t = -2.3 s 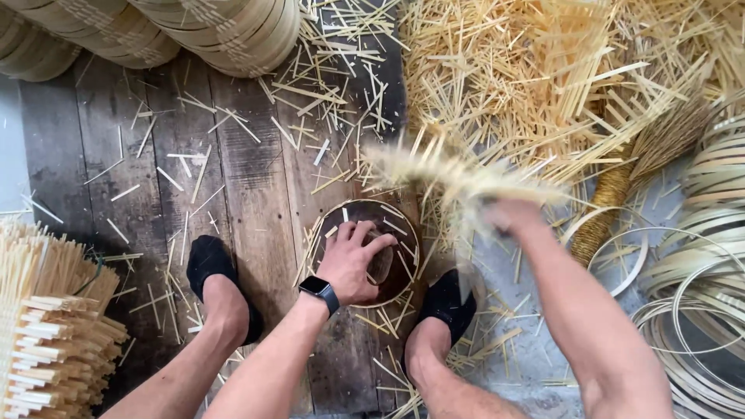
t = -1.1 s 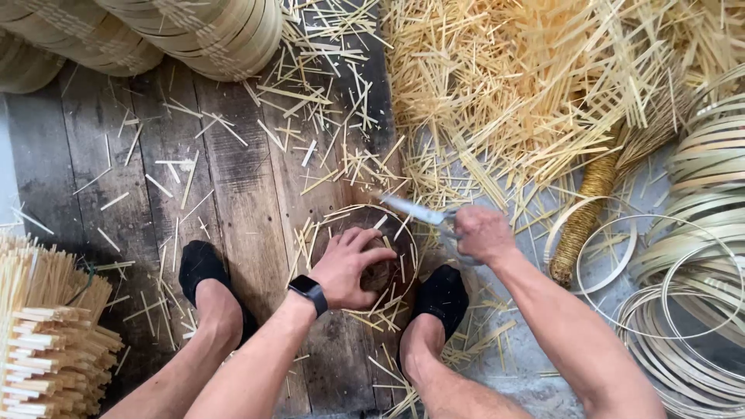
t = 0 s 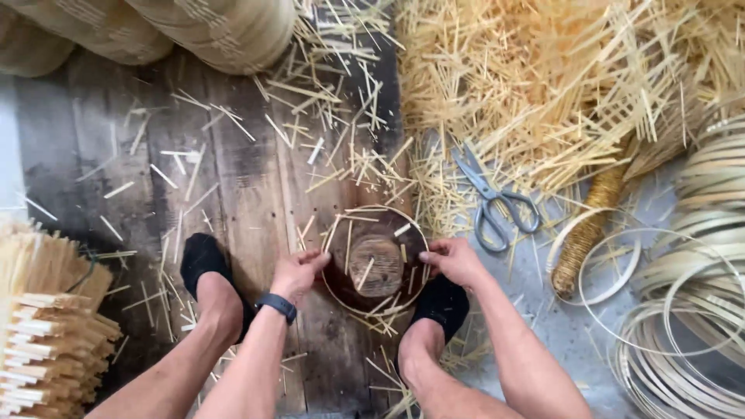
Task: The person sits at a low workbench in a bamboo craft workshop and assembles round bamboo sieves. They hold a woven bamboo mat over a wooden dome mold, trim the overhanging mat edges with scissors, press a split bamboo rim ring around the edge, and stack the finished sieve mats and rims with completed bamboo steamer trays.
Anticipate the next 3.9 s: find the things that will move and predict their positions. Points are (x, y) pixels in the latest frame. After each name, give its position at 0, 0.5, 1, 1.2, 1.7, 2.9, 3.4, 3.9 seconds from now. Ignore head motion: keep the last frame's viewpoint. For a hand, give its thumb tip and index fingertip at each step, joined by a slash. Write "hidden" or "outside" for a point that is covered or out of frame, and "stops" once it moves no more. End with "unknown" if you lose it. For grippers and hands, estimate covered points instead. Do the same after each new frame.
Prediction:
round dark wooden mold: (375, 262) (376, 237) (367, 228) (377, 232) (483, 226) (486, 245) (465, 253) (358, 235)
round woven bamboo sieve: (375, 262) (377, 241) (368, 227) (358, 215) (334, 237) outside outside outside
left hand: (324, 254)/(322, 253) (324, 247)/(332, 246) (333, 251)/(329, 237) (344, 237)/(341, 215) (286, 209)/(279, 206) outside outside (308, 223)/(308, 214)
right hand: (422, 256)/(425, 254) (423, 255)/(419, 253) (414, 247)/(420, 242) (376, 262)/(404, 215) (502, 244)/(509, 214) (509, 254)/(519, 234) (484, 261)/(496, 232) (416, 224)/(391, 215)

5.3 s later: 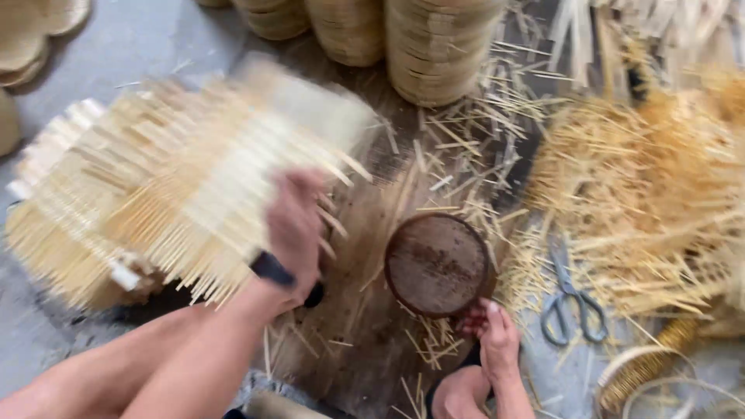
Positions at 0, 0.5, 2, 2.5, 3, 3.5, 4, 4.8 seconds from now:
woven bamboo mat with pale stripe: (239, 180) (425, 256) (452, 273) stops
thin bamboo rim ring: outside outside (667, 333) (534, 369) outside (474, 263) (463, 265) (434, 261)
left hand: (307, 186)/(315, 189) (423, 328)/(421, 293) (494, 244)/(484, 221) (500, 270)/(507, 289) (488, 240)/(478, 291) (414, 201)/(425, 215) (414, 206)/(418, 223) (393, 236)/(388, 224)
right hand: (491, 309)/(479, 304) (481, 301)/(477, 290) outside (564, 305)/(578, 287) (501, 316)/(508, 306) (582, 283)/(572, 272) (550, 272)/(538, 269) (487, 275)/(494, 271)

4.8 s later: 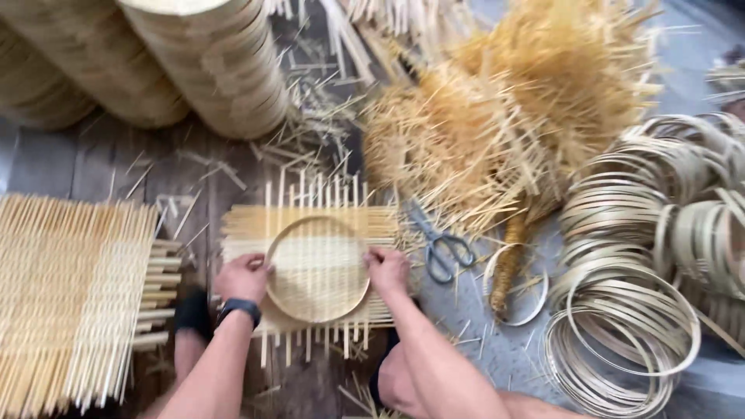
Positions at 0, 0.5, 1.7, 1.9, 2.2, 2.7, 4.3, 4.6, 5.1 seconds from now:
blue-grey metal scissors: (433, 241) (433, 241) (433, 241) (433, 241) (433, 241) (433, 241) (430, 254) (436, 282) (393, 250)
woven bamboo mat with pale stripe: (317, 268) (317, 268) (339, 252) (336, 241) (335, 258) (345, 255) (395, 261) (338, 232) (320, 218)
thin bamboo rim ring: (319, 269) (325, 274) (334, 275) (333, 267) (330, 276) (336, 270) hidden hidden hidden
left hand: (271, 266)/(262, 258) (275, 274)/(268, 268) (326, 233)/(329, 226) (326, 230)/(329, 226) (325, 231)/(325, 235) (323, 225)/(318, 228) (335, 263)/(320, 231) (349, 249)/(307, 217) (350, 252)/(315, 217)
right hand: (366, 256)/(370, 250) (371, 257)/(376, 251) (313, 310)/(309, 286) (317, 304)/(310, 285) (337, 241)/(341, 228) (359, 219)/(357, 221) (428, 285)/(440, 268) (420, 293)/(434, 291) (404, 268)/(412, 263)

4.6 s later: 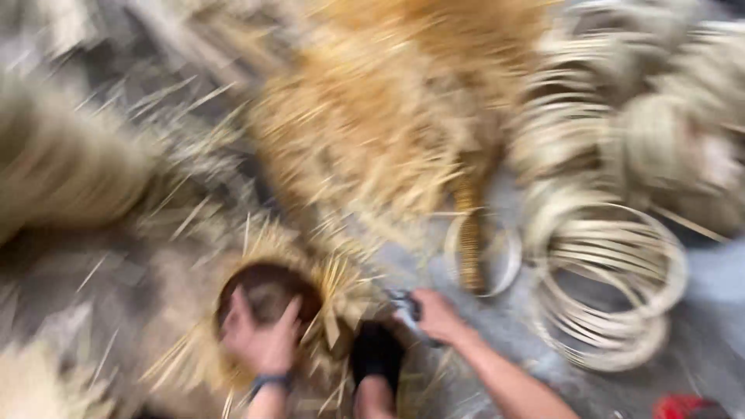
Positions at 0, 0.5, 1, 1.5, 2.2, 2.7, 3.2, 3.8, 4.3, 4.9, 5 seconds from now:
blue-grey metal scissors: (407, 306) (351, 285) (353, 274) (346, 264) (346, 264) (336, 272) (337, 266) (333, 268) (329, 270) (308, 272) (307, 273)
round dark wooden mold: (268, 308) (267, 302) (279, 309) (282, 314) (279, 308) (286, 323) (274, 316) (282, 312) (274, 317) (281, 323) (276, 324)
woven bamboo mat with pale stripe: (250, 332) (239, 323) (245, 319) (231, 317) (235, 286) (257, 281) (218, 334) (241, 282) hidden hidden hidden
left hand: (298, 304)/(237, 287) (301, 307)/(246, 284) (307, 320)/(264, 281) (303, 340)/(287, 282) (303, 339)/(283, 286) (288, 358)/(306, 308) (305, 319)/(239, 315) (308, 328)/(264, 292) (307, 335)/(283, 291) (292, 355)/(299, 310) (291, 354)/(299, 309)
right hand: (395, 318)/(412, 308) (371, 296)/(379, 284) (377, 283)/(377, 269) (358, 267)/(367, 251) (365, 265)/(370, 259) (368, 263)/(364, 253) (367, 263)/(367, 257) (372, 261)/(373, 256) (353, 256)/(358, 255) (361, 272)/(357, 263) (360, 271)/(354, 261)

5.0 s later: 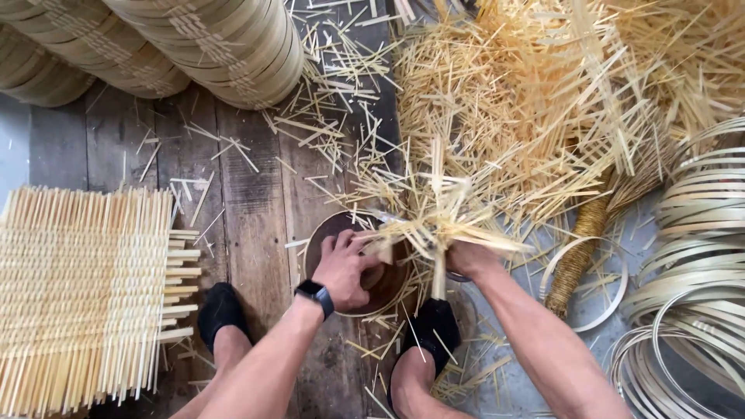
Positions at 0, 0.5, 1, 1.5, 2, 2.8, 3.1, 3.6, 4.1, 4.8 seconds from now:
blue-grey metal scissors: (407, 227) (439, 242) (492, 228) (477, 231) stops
round dark wooden mold: (356, 262) (361, 270) (359, 271) (358, 284) (359, 287) (363, 269) (364, 253) (383, 250) (459, 263) (396, 266)
woven bamboo mat with pale stripe: hidden hidden hidden hidden hidden hidden hidden (358, 237) (333, 248) (362, 145)
thin bamboo rim ring: hidden hidden (359, 271) (356, 278) (356, 287) (363, 272) (364, 253) (361, 237) (333, 248) (362, 145)
clump of bamboo trimmings: (440, 227) (447, 214) (476, 162) (501, 204) (501, 204) (501, 204) (501, 204) hidden hidden hidden
left hand: (361, 295)/(381, 257) (366, 297)/(385, 247) (369, 241)/(357, 210) (380, 230)/(368, 227) (378, 228)/(368, 231) (315, 267)/(310, 267) (342, 289)/(345, 285) (346, 267)/(343, 240) (283, 221)/(285, 219) (344, 224)/(359, 201)
right hand: (447, 243)/(443, 231) (448, 251)/(445, 230) (482, 252)/(491, 236) (409, 268)/(417, 261) (406, 269)/(410, 267) (415, 272)/(414, 273) (407, 279)/(406, 284) (376, 268)/(417, 231) (496, 270)/(479, 263) (435, 270)/(410, 271)

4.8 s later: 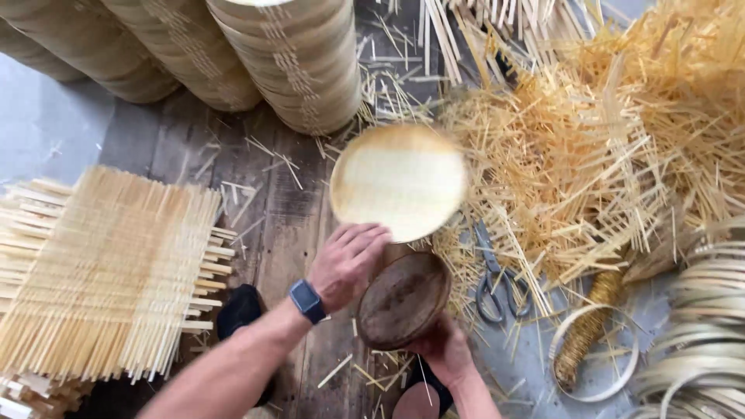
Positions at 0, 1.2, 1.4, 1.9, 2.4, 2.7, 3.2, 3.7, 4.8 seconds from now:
round dark wooden mold: (404, 300) (375, 287) (372, 291) (363, 286) hidden hidden hidden hidden hidden
square woven bamboo mat: (116, 274) (110, 272) (92, 285) (130, 259) (354, 289) (361, 289) (364, 283) (363, 284) (372, 288)
pale bamboo rim ring: (595, 353) (595, 353) (595, 353) (595, 353) (595, 353) (595, 353) (595, 353) (612, 317) (372, 278)
left hand: (370, 252)/(388, 233) (213, 285)/(229, 255) (203, 292)/(210, 278) (229, 240)/(244, 226) (350, 357)/(357, 333) (349, 332)/(349, 277) (346, 346)/(377, 304) (372, 348)/(374, 290) (304, 247)/(310, 250)
right hand: (442, 310)/(417, 307) (420, 308)/(415, 296) (419, 310)/(411, 309) (437, 298)/(423, 295) (430, 311)/(422, 300) (430, 320)/(424, 304) (533, 329)/(539, 328) (573, 363)/(575, 357) (432, 274)/(438, 262)

